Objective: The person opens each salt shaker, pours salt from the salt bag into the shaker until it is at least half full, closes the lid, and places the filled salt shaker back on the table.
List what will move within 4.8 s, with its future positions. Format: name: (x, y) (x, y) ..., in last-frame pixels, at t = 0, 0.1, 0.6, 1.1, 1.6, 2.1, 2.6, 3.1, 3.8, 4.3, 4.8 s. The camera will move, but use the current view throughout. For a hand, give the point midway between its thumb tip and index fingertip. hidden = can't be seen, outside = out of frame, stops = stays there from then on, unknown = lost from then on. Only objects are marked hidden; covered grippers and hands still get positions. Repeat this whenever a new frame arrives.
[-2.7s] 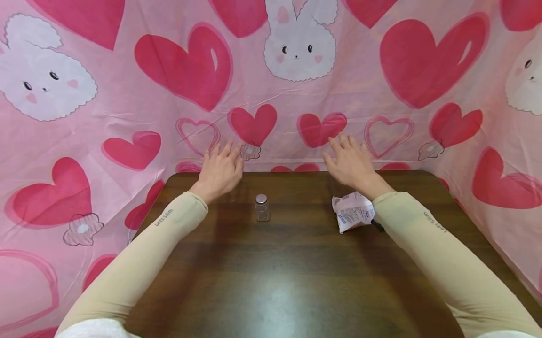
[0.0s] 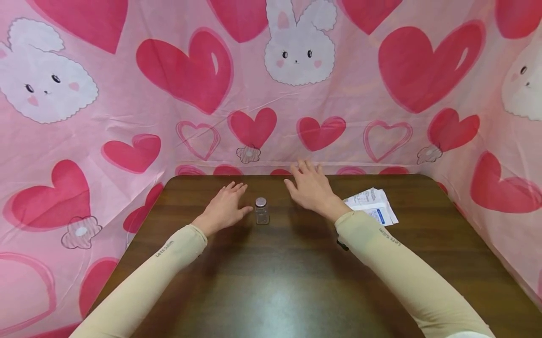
left hand: (248, 199) (248, 200) (255, 208) (261, 211) (263, 213) stops
right hand: (287, 174) (286, 175) (279, 181) (272, 186) (265, 194) (259, 203) (256, 206) stops

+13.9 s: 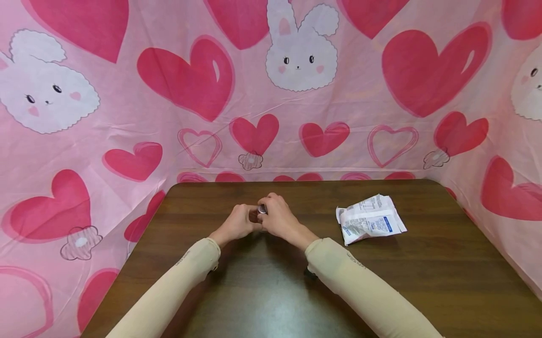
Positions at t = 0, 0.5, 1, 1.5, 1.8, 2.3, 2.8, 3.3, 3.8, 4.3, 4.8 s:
round silver shaker lid: (263, 208) (265, 208) (269, 209) (275, 212) (280, 214) (287, 218) (298, 222) (306, 227) (314, 232) (323, 236) (331, 243)
left hand: (265, 224) (266, 225) (267, 224) (266, 224) (267, 224) (266, 223) (267, 223) (266, 222) (265, 221) (261, 221) (254, 222)
right hand: (257, 213) (259, 211) (262, 212) (268, 215) (273, 217) (280, 221) (290, 225) (300, 231) (307, 236) (316, 239) (326, 247)

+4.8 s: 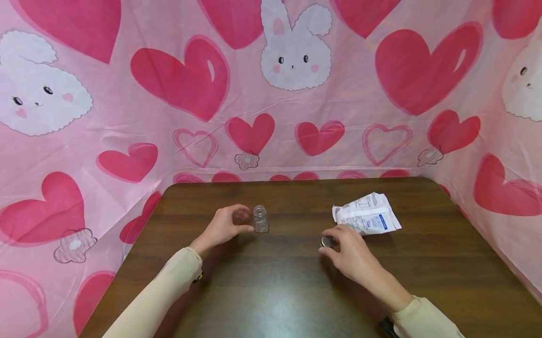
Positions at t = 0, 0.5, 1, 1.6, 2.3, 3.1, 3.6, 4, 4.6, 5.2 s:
round silver shaker lid: (327, 241) (335, 248) (346, 258) (355, 267) (362, 278) (369, 285) stops
left hand: (250, 222) (249, 228) (251, 229) (253, 231) (262, 235) (272, 240) (273, 242) (276, 243) (282, 243) (292, 243)
right hand: (322, 245) (330, 252) (341, 263) (349, 273) (360, 284) (366, 291) (367, 292) (367, 292) (367, 292) (362, 285)

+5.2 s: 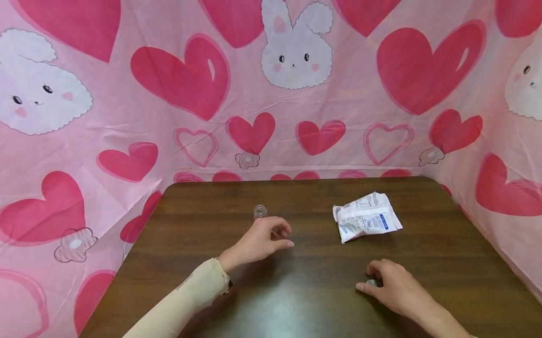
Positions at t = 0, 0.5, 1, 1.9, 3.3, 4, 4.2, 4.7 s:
left hand: (292, 243) (302, 246) (313, 245) (323, 240) (342, 232) stops
right hand: (363, 285) (377, 268) (402, 233) (401, 215) (379, 214) (377, 214) stops

